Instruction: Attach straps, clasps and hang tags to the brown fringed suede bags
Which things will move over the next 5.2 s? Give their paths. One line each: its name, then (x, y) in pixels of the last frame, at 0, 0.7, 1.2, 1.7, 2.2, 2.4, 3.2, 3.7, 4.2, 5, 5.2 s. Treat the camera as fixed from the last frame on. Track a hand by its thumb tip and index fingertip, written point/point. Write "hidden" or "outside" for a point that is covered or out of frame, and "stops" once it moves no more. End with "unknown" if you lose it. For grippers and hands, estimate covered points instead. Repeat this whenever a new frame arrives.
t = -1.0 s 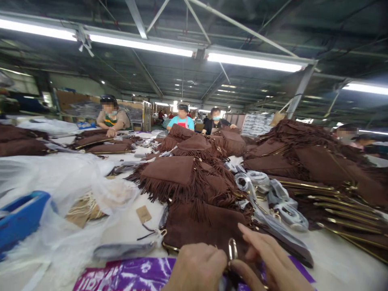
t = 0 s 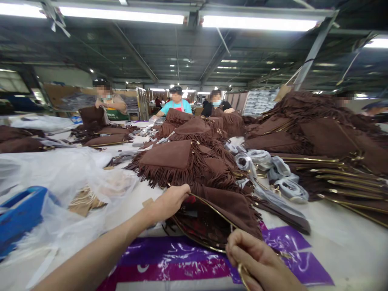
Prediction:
brown fringed suede bag: (215, 217) (213, 217) (213, 216) (215, 218) (213, 212) (208, 210) (209, 210) (210, 202) (218, 202) (215, 207) (216, 206)
grey wrapped strap with gold clasps: (241, 275) (196, 239) (194, 239) (195, 241) (196, 235) (200, 239) (184, 214) (185, 206) (182, 211) (187, 220) (187, 221)
left hand: (187, 194)/(187, 201) (178, 206)/(184, 209) (177, 214)/(186, 215) (179, 213)/(186, 214) (181, 210)/(183, 214) (181, 209)/(181, 213) (181, 202)/(177, 207) (181, 200)/(181, 205) (179, 195)/(178, 199) (179, 200)/(179, 198) (180, 202)/(181, 199)
right hand: (222, 241)/(226, 256) (186, 215)/(191, 224) (184, 215)/(190, 226) (188, 224)/(191, 231) (190, 217)/(196, 226) (201, 235)/(206, 242) (191, 190)/(182, 189) (192, 175)/(190, 181) (185, 186)/(187, 191) (181, 199)/(181, 206) (181, 199)/(181, 206)

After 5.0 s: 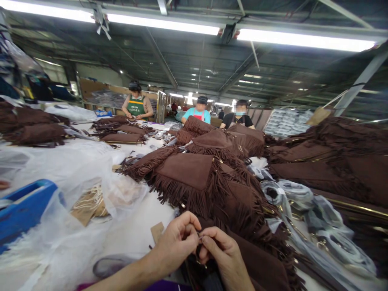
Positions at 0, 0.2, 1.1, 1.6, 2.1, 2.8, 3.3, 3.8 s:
brown fringed suede bag: (249, 260) (249, 260) (251, 278) outside outside (251, 290) (244, 281) (230, 264)
grey wrapped strap with gold clasps: (209, 273) (208, 273) hidden hidden outside (218, 282) hidden hidden
left hand: (199, 237)/(199, 232) (200, 240)/(201, 235) (200, 245)/(201, 251) (200, 265)/(205, 262) (217, 260)/(215, 276) (210, 268)/(220, 280) outside/(198, 268) (167, 263)/(185, 263)

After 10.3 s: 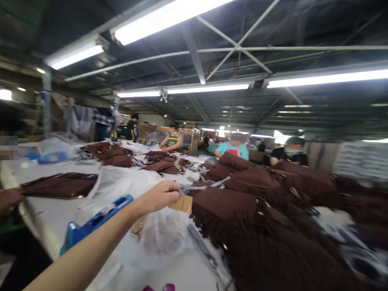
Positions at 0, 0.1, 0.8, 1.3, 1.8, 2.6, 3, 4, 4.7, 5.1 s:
brown paper hang tag with string: (182, 204) (209, 225) outside outside outside outside outside outside outside outside
left hand: (176, 197)/(175, 202) (201, 214)/(198, 220) outside outside outside (220, 253)/(227, 261) (227, 273)/(227, 279) (217, 273)/(223, 273) (212, 273)/(211, 272) (218, 265)/(210, 272)

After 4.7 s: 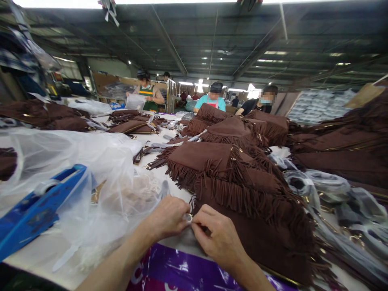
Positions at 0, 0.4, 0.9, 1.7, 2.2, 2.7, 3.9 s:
brown paper hang tag with string: (205, 236) (204, 243) (205, 245) (205, 242) (206, 248) (201, 244) (199, 233)
left hand: (185, 220)/(185, 218) (191, 213)/(184, 219) (190, 209)/(186, 217) (190, 209)/(186, 215) (179, 216)/(185, 217) (182, 199)/(183, 205) (185, 199)/(184, 200)
right hand: (198, 225)/(197, 235) (203, 231)/(201, 238) (204, 219)/(201, 224) (195, 216)/(192, 215) (195, 221)/(197, 224) (197, 209)/(193, 211) (209, 237)/(196, 229)

